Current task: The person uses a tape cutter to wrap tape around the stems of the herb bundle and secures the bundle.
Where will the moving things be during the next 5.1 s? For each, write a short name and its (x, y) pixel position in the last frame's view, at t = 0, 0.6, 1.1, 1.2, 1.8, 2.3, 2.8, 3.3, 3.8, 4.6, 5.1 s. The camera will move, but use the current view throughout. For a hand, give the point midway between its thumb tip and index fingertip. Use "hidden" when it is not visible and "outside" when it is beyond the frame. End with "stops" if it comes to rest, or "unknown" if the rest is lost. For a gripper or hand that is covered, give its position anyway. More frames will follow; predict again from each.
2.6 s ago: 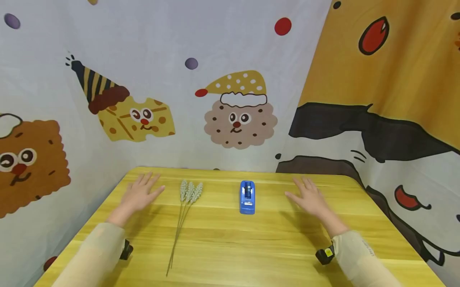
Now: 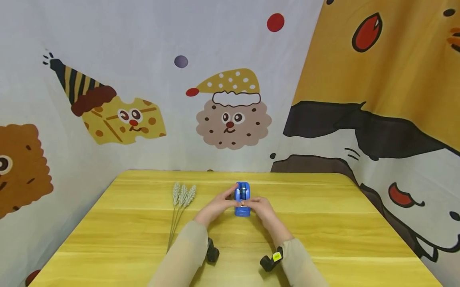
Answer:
strip of clear tape: hidden hidden hidden hidden hidden hidden hidden hidden (245, 206) (245, 212) (244, 219)
right hand: (244, 203) (244, 202) (244, 202) (244, 202) (244, 202) (244, 202) (244, 203) (245, 206) (246, 213) (247, 219) (246, 228)

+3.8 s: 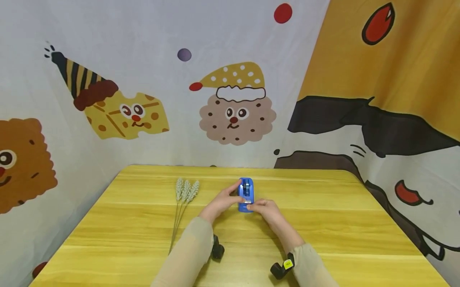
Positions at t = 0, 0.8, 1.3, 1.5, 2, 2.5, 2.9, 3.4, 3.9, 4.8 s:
strip of clear tape: (248, 203) (249, 208) (248, 216) (249, 219) (249, 223) stops
right hand: (249, 209) (250, 216) (250, 225) (250, 230) (250, 239) stops

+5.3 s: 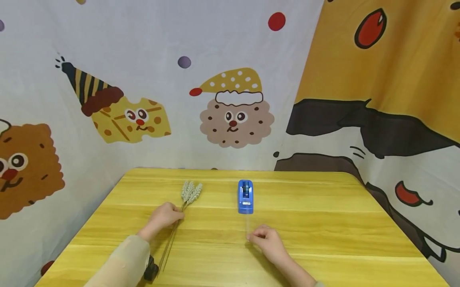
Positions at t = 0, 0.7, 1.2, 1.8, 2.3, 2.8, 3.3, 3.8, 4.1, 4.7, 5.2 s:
pale green herb bundle: (179, 215) (178, 206) (173, 194) (174, 201) (184, 225) (207, 231) (233, 229) (249, 227) stops
strip of clear tape: (248, 224) (249, 224) (248, 224) (248, 223) (250, 217) (250, 214) (251, 215) (252, 217) (250, 219) stops
left hand: (179, 219) (179, 211) (176, 196) (174, 205) (187, 227) (211, 234) (234, 232) (248, 231) stops
right hand: (249, 240) (250, 240) (250, 240) (250, 237) (254, 227) (255, 222) (255, 224) (257, 228) (255, 231) (253, 233) (252, 233)

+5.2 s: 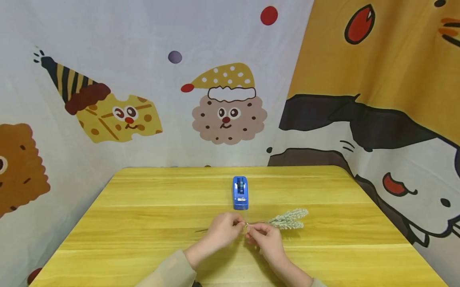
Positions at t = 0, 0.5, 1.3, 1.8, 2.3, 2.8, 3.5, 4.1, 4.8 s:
right hand: (249, 230) (248, 230) (246, 222) (247, 221) (248, 220) (248, 232) (255, 223) (253, 229) (251, 227)

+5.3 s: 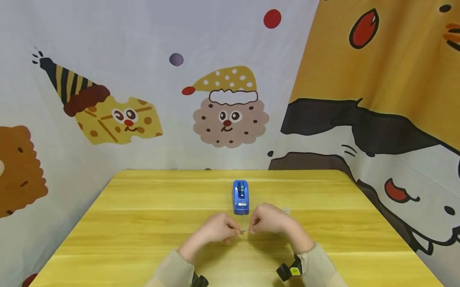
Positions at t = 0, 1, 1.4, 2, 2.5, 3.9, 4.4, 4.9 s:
left hand: (240, 235) (242, 233) (242, 231) (240, 233) (239, 234) (234, 228) stops

